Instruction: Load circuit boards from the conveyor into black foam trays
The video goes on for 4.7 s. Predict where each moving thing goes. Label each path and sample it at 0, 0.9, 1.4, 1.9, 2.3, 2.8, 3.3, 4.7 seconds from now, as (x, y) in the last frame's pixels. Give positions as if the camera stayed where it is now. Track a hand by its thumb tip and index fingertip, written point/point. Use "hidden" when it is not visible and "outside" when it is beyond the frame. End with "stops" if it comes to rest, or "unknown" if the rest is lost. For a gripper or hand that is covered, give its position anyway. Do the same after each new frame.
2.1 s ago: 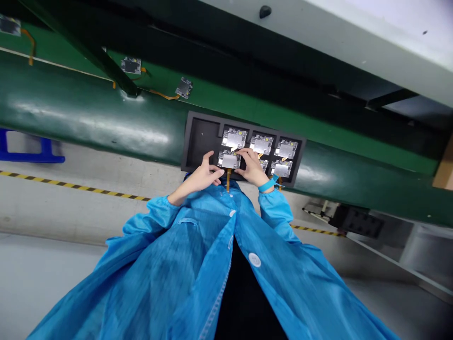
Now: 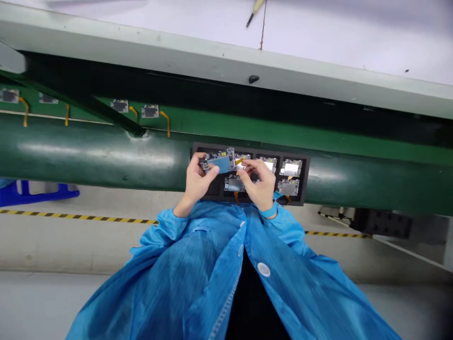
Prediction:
circuit board with orange ribbon: (219, 161) (229, 183) (210, 160) (212, 160) (211, 156) stops
circuit board with orange ribbon: (150, 110) (150, 110) (150, 110) (150, 110) (150, 110) (171, 111) (175, 107) (223, 176)
left hand: (219, 164)/(208, 155) (231, 181)/(227, 174) (210, 165)/(206, 158) (208, 171)/(205, 152) (183, 145)/(180, 139) (179, 116)/(166, 112) (178, 103)/(171, 105) (223, 184)/(219, 179)
right hand: (240, 169)/(239, 164) (238, 182)/(241, 178) (229, 188)/(230, 181) (239, 181)/(240, 180) (304, 174)/(307, 179) (299, 174)/(299, 182) (303, 175)/(307, 176) (232, 185)/(233, 181)

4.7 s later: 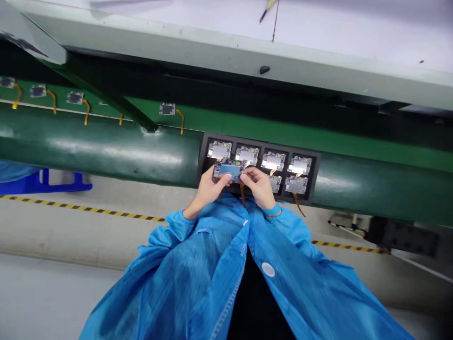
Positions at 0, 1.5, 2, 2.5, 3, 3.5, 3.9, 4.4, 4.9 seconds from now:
black foam tray: (258, 168) (248, 168) (328, 158) (359, 176) (355, 184) stops
black foam tray: hidden hidden (422, 226) (422, 226) (422, 226) (306, 182) (257, 169) (246, 167) (251, 171)
circuit board with orange ribbon: (230, 171) (329, 187) stops
left hand: (231, 175)/(226, 172) (204, 164)/(197, 157) (306, 157)/(299, 152) (358, 187)/(353, 182) (316, 163)/(316, 159) (209, 154)/(203, 156) (209, 148)/(203, 145) (199, 141)/(210, 148) (206, 148)/(211, 148)
right hand: (239, 176)/(240, 174) (314, 185)/(311, 182) (369, 217)/(352, 206) (316, 220)/(317, 222) (311, 205)/(310, 206) (302, 171)/(302, 165) (298, 171)/(294, 170) (294, 172)/(294, 172) (299, 172)/(297, 174)

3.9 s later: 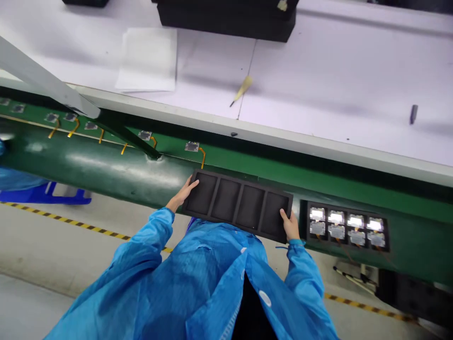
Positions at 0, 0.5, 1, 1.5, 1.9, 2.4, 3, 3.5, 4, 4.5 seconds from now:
black foam tray: (237, 205) (230, 200) (236, 204) (241, 205) (238, 206) (240, 206) stops
circuit board with orange ribbon: (192, 146) (192, 146) (192, 146) (192, 146) (203, 149) (206, 146) (242, 204) (262, 223) (281, 212) (284, 202)
left hand: (201, 179)/(197, 175) (192, 173)/(202, 178) (198, 178)/(204, 178) (193, 173)/(204, 181) (205, 154)/(204, 143) (206, 150)/(206, 146) (238, 206)/(234, 206) (259, 219)/(257, 212) (279, 211)/(274, 208) (279, 207)/(272, 194)
right hand: (281, 208)/(280, 206) (279, 208)/(280, 208) (284, 209)/(283, 211) (283, 209)/(282, 209) (281, 208)/(283, 208) (288, 206)/(298, 205) (249, 207)/(248, 203) (267, 225)/(264, 228) (286, 220)/(282, 216) (282, 222)/(280, 220)

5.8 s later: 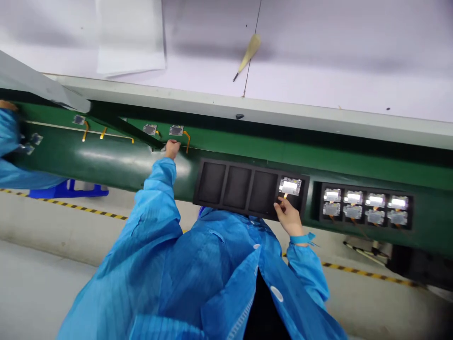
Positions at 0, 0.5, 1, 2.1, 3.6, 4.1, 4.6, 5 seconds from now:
circuit board with orange ribbon: (176, 130) (182, 127) hidden (301, 218) (284, 205) (286, 205) stops
circuit board with orange ribbon: (149, 128) (149, 128) (149, 128) (149, 128) (149, 128) (149, 128) (174, 129) (179, 132)
right hand: (274, 203)/(273, 199) (264, 218)/(261, 216) (263, 204)/(260, 199) (310, 221)/(300, 220) (286, 216)/(283, 215) (278, 212)/(284, 216) (277, 204)/(283, 214) (280, 206)/(283, 211)

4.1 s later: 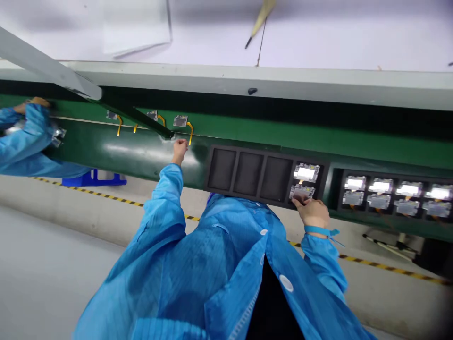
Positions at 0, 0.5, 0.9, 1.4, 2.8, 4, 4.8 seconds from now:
black foam tray: (263, 177) (263, 177) (263, 177) (263, 177) (263, 177) (254, 169) (266, 178)
circuit board with orange ribbon: (180, 121) (183, 116) (188, 119) hidden (289, 191) (278, 167) (278, 167)
left hand: (187, 144)/(186, 141) (188, 122)/(180, 115) (190, 122)/(182, 114) unknown
right hand: (292, 199)/(299, 204) (291, 191)/(297, 201) (295, 193)/(298, 198) (304, 207)/(301, 203) (300, 196)/(290, 192) (313, 192)/(315, 190) (320, 192)/(320, 194)

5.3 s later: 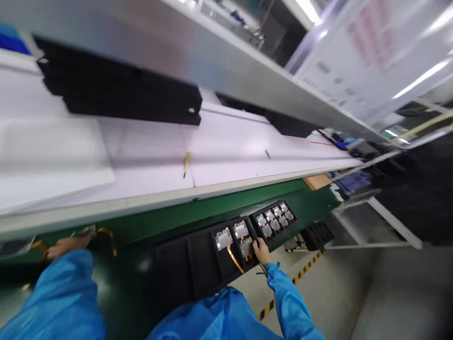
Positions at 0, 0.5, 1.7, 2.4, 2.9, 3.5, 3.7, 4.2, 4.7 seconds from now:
black foam tray: (209, 260) (206, 258) (219, 251) (219, 251) (220, 249) (219, 248) (219, 250) (218, 251) (220, 254)
circuit board with orange ribbon: hidden hidden (234, 266) (228, 257) stops
right hand: (255, 241)/(256, 243) (255, 239)/(256, 241) (249, 263)/(245, 264) (257, 246)/(256, 243) (253, 241)/(249, 241) stops

